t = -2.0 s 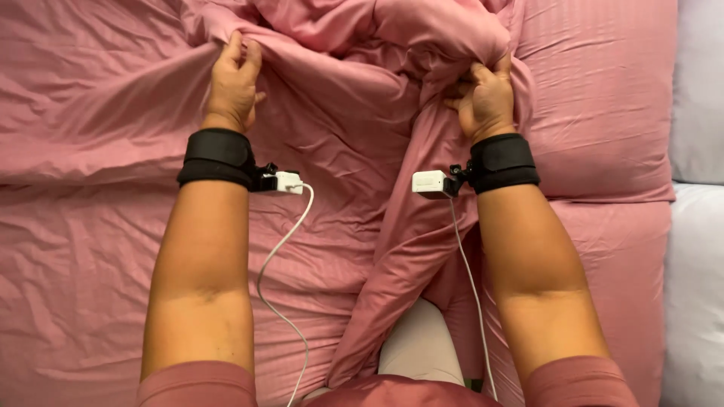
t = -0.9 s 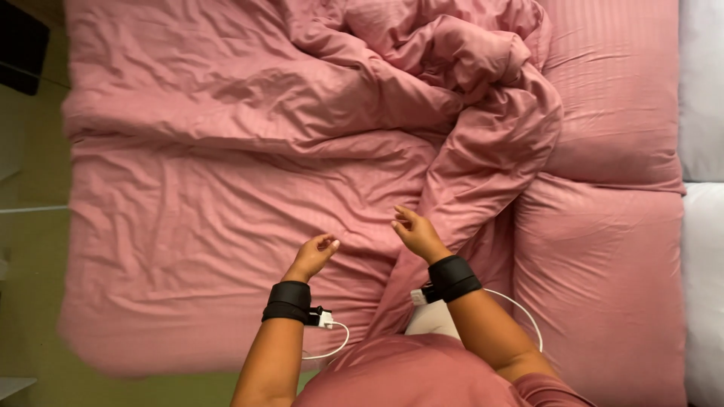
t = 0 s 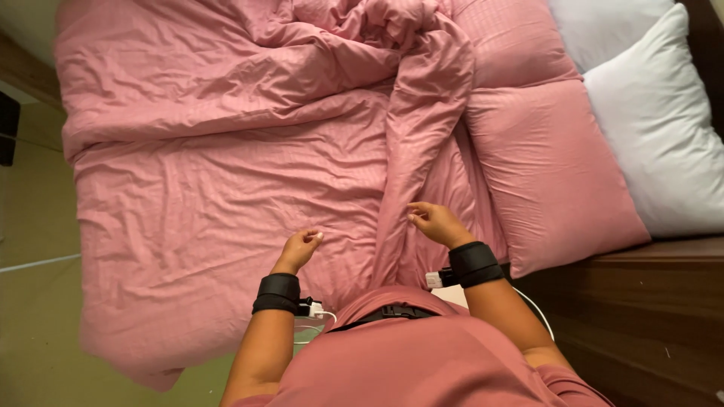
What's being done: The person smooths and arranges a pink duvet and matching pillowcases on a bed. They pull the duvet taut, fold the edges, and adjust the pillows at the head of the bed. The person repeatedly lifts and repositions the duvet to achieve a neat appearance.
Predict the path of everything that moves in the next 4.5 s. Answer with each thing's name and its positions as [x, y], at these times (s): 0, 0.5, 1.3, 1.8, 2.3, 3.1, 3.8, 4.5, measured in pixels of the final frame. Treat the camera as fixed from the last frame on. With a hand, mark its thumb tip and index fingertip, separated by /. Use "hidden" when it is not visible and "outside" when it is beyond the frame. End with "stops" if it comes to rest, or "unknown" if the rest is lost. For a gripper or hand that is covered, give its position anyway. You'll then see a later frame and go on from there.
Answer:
pink duvet: [271, 130] [271, 130] [271, 130] [298, 215] [303, 220] [265, 136] stops
left hand: [322, 234]/[318, 231] [362, 275]/[355, 271] [388, 292]/[376, 287] [378, 277]/[370, 273] [341, 291]/[337, 290] [358, 277]/[352, 275] [343, 225]/[338, 224] [344, 171]/[340, 169]
right hand: [410, 216]/[409, 205] [467, 268]/[463, 257] [480, 309]/[476, 299] [479, 316]/[476, 307] [449, 295]/[445, 285] [447, 281]/[442, 270] [423, 219]/[424, 210] [463, 100]/[470, 93]

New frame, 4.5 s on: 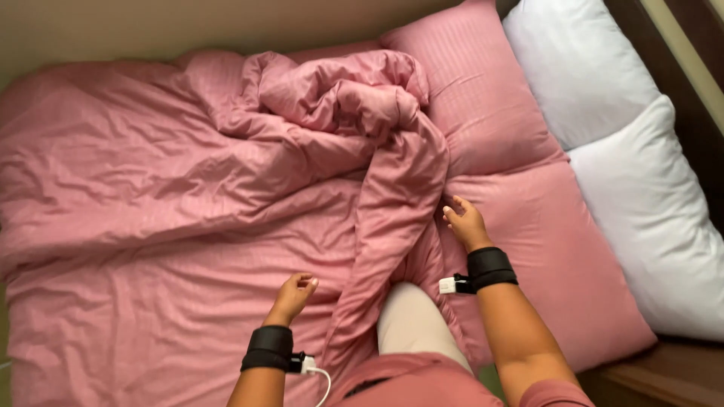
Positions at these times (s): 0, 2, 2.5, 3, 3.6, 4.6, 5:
pink duvet: [232, 220] [233, 215] [213, 229] [220, 223] [225, 216] [213, 229] [210, 262]
left hand: [317, 283]/[313, 278] [321, 190]/[317, 174] [309, 235]/[305, 243] [293, 253]/[288, 250] [306, 236]/[296, 226] [322, 296]/[314, 283] [264, 353]/[257, 342]

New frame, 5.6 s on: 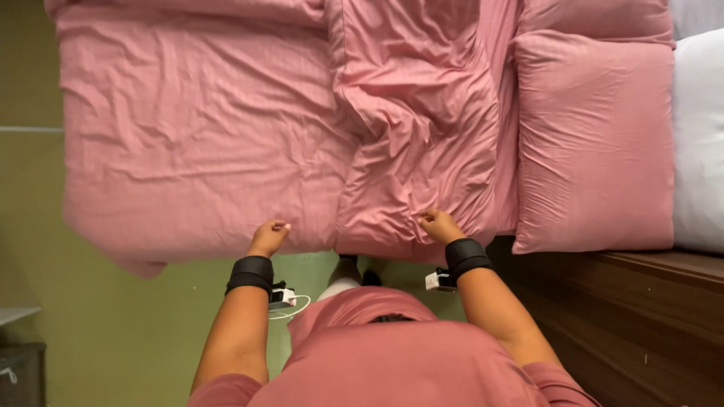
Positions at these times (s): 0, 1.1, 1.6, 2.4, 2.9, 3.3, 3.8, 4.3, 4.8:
pink duvet: [277, 102] [281, 121] [288, 121] [291, 156] [299, 140] [299, 140] [299, 140] [295, 138] [283, 134]
left hand: [290, 230]/[285, 227] [309, 241]/[311, 247] [304, 249]/[306, 257] [313, 296]/[308, 303] [333, 243]/[327, 242] [305, 225]/[310, 236] [259, 248]/[262, 253] [152, 246]/[164, 253] [127, 264]/[133, 265]
right hand: [416, 223]/[419, 216] [437, 219]/[452, 213] [468, 225]/[478, 228] [463, 277]/[486, 267] [452, 250]/[463, 238] [466, 224]/[480, 213] [349, 258]/[349, 252] [281, 252]/[293, 242] [263, 250]/[263, 246]

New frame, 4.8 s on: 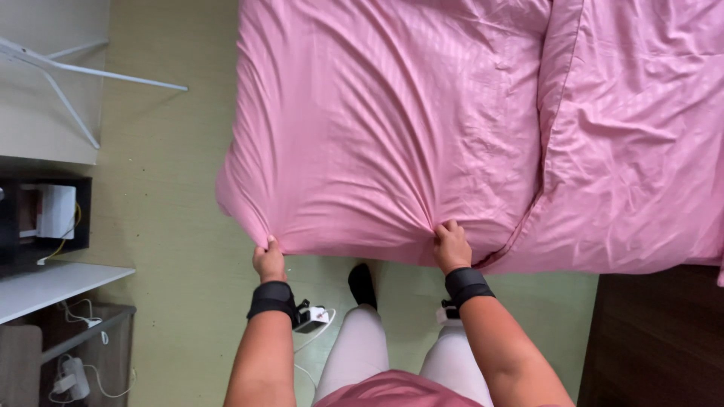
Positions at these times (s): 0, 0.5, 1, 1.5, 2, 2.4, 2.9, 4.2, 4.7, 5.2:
pink duvet: [475, 107] [482, 109] [482, 86] [482, 86] [482, 86] [491, 69] [499, 79] [465, 111] [433, 126] [433, 126]
left hand: [271, 234]/[271, 237] [264, 279]/[261, 294] [329, 245]/[323, 241] [407, 189]/[401, 185] [511, 160]/[503, 168] [537, 146]/[513, 145] [507, 141]/[496, 158] [557, 213]/[532, 205] [495, 224]/[479, 219] [448, 231]/[437, 231]
right hand: [436, 238]/[435, 233] [443, 285]/[438, 270] [444, 289]/[445, 276] [563, 258]/[567, 242] [666, 224]/[662, 216] [692, 226]/[686, 221] [674, 202]/[680, 196] [695, 242]/[692, 243] [653, 227]/[697, 216] [632, 238]/[627, 227]

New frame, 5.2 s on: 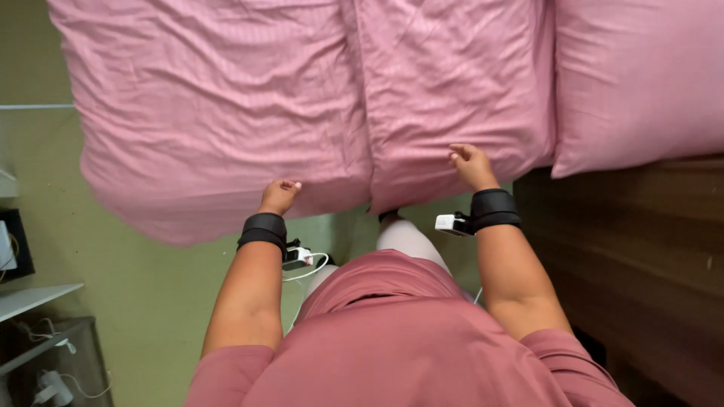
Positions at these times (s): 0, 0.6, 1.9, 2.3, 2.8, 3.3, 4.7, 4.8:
pink duvet: [305, 85] [305, 85] [308, 76] [313, 83] [310, 107] [316, 113] [305, 105] [299, 104]
left hand: [300, 186]/[294, 189] [262, 259]/[258, 260] [387, 159]/[377, 160] [381, 148]/[380, 155] [379, 122]/[373, 123] [413, 138]/[410, 138] [367, 174]/[364, 171] [355, 184]/[352, 181]
right hand: [451, 156]/[448, 147] [412, 265]/[412, 258] [522, 142]/[529, 136] [518, 130]/[526, 131] [514, 115]/[540, 98] [406, 165]/[412, 155] [428, 136]/[424, 124] [433, 137]/[429, 124]

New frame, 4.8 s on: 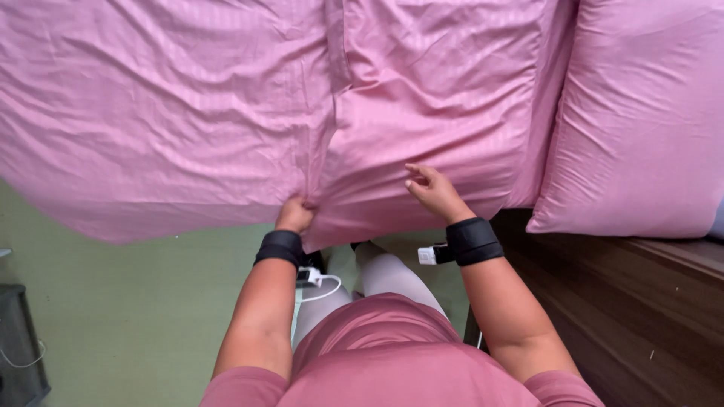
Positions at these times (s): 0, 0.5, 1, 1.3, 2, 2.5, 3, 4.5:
pink duvet: [271, 96] [272, 86] [262, 72] [280, 31] [280, 31] [280, 31] [280, 31] [235, 50]
left hand: [319, 207]/[317, 202] [349, 139]/[328, 131] [316, 153]/[285, 121] [309, 185]/[288, 165] [122, 268]/[117, 250] [49, 290]/[58, 282] [12, 236]/[11, 226] [49, 207]/[47, 193]
right hand: [407, 182]/[407, 164] [429, 170]/[431, 154] [426, 192]/[428, 168] [414, 192]/[412, 173] [316, 225]/[322, 204] [227, 230]/[231, 212] [85, 171]/[80, 153] [45, 170]/[45, 134]

